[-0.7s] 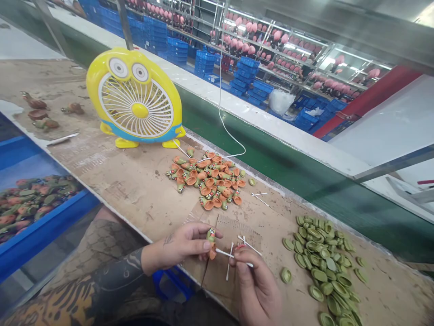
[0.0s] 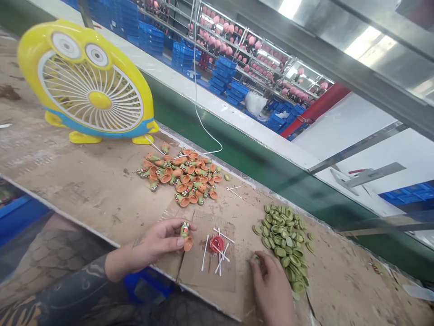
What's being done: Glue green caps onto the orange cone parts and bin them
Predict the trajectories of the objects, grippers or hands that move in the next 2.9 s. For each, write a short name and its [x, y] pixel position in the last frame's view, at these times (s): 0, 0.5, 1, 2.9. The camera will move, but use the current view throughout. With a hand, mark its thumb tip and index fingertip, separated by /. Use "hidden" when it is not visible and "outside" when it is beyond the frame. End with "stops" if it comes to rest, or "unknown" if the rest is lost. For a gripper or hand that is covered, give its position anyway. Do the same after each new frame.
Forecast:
orange cone part with green face: [186, 236] [185, 239] [182, 266] [173, 274]
green oval cap: [255, 259] [251, 271] hidden [174, 285]
left hand: [187, 239]/[196, 229] [185, 245]/[194, 232] [185, 290]/[192, 260] [182, 304]/[184, 282]
right hand: [254, 256]/[254, 254] [252, 276]/[248, 264] unknown

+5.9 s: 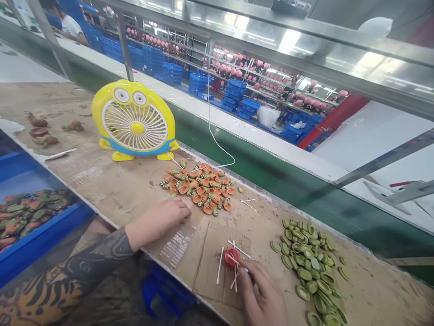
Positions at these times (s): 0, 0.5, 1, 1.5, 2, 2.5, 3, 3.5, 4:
white cotton swab: [238, 263] [242, 264] [235, 267] [223, 266] [240, 259] [239, 259] [226, 264] [242, 260] [244, 265]
right hand: [244, 271]/[237, 265] [249, 271]/[242, 268] [247, 274]/[242, 271] [232, 269]/[226, 272] [246, 261]/[240, 263] [246, 263]/[243, 266] [234, 267]/[229, 269] [246, 263]/[241, 264] [250, 269]/[245, 269]

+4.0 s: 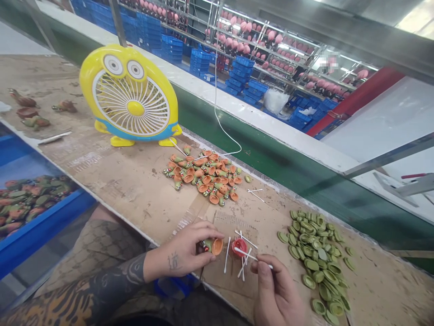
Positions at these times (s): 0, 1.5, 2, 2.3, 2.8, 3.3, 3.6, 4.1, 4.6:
white cotton swab: [254, 258] [239, 251] [230, 247] [245, 250] [248, 251] stops
orange cone part with green face: [214, 246] [210, 238] [209, 238] [210, 237] [208, 238] [209, 238] [209, 239] [216, 267] [208, 276]
green oval cap: hidden hidden hidden hidden hidden hidden [279, 270] [231, 270] [223, 277]
left hand: [213, 257]/[225, 240] [217, 255]/[216, 236] [218, 250]/[215, 241] [216, 250]/[214, 242] [214, 247]/[213, 240] [215, 249]/[214, 241] [216, 255]/[217, 239] [224, 290]/[233, 259] [218, 307]/[225, 268]
right hand: [261, 262]/[253, 260] [248, 255]/[241, 253] [239, 249]/[231, 249] [252, 253]/[246, 252] [297, 252]/[308, 252] [274, 270]/[270, 266] [279, 275]/[278, 267] [231, 285]/[237, 265] [228, 286]/[228, 273]

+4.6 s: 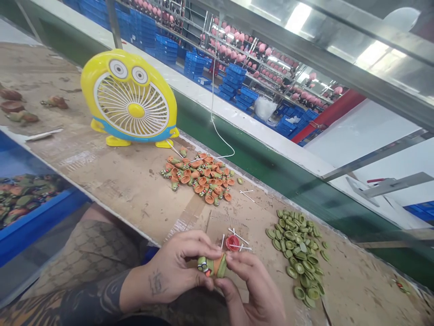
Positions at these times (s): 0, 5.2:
left hand: [217, 292]/[224, 256] [180, 185]/[178, 180]
right hand: [225, 274]/[225, 262] [245, 253]/[241, 250]

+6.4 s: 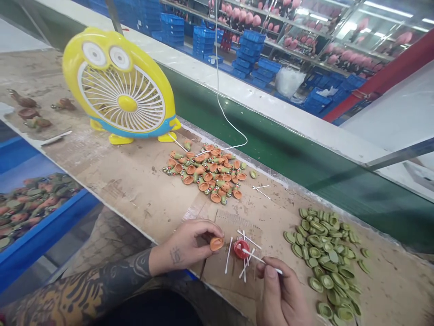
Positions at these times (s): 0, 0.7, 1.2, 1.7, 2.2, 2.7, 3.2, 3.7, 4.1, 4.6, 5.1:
white cotton swab: [262, 261] [238, 254] [251, 253] [239, 256] [255, 253] [256, 256] [238, 252] [251, 251] [255, 256] [238, 250] [239, 250]
left hand: [218, 247]/[222, 240] [218, 249]/[224, 242] [218, 250]/[223, 242] [218, 252]/[224, 242] [215, 250]/[227, 235] [214, 251]/[223, 239] [214, 256]/[227, 241] [216, 250]/[221, 235] [220, 254]/[221, 231] [220, 256]/[224, 233] [221, 251]/[226, 227]
right hand: [267, 265]/[261, 262] [247, 260]/[240, 256] [254, 255]/[247, 254] [246, 263]/[240, 258] [259, 258]/[252, 255] [260, 260]/[254, 257] [244, 261]/[238, 254] [254, 254]/[247, 253] [260, 258]/[254, 259] [244, 254]/[237, 252] [245, 256]/[239, 250]

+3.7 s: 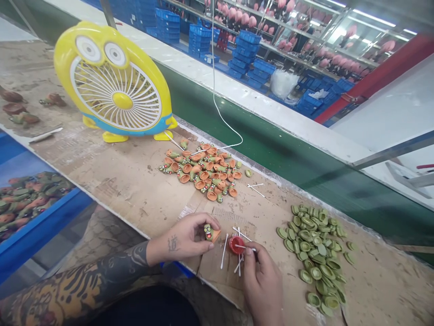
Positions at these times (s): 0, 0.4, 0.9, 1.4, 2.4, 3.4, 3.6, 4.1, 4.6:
white cotton swab: [245, 247] [250, 252] [233, 246] [235, 246] [234, 249] [245, 244] [245, 244] [245, 244] hidden
green oval cap: hidden hidden hidden hidden hidden [287, 266] [281, 262] [282, 265] [217, 244]
left hand: [212, 247]/[217, 232] [216, 250]/[217, 228] [216, 253]/[220, 231] [217, 248]/[221, 224] [214, 243]/[221, 225] [215, 239]/[219, 224] [214, 240]/[219, 225] [214, 248]/[218, 224] [209, 260]/[211, 236]
right hand: [248, 250]/[242, 249] [254, 253]/[248, 255] [239, 250]/[232, 248] [240, 252]/[234, 246] [244, 256]/[237, 252] [290, 270]/[288, 258] [283, 268]/[280, 259] [276, 268]/[278, 259] [217, 249]/[219, 236]

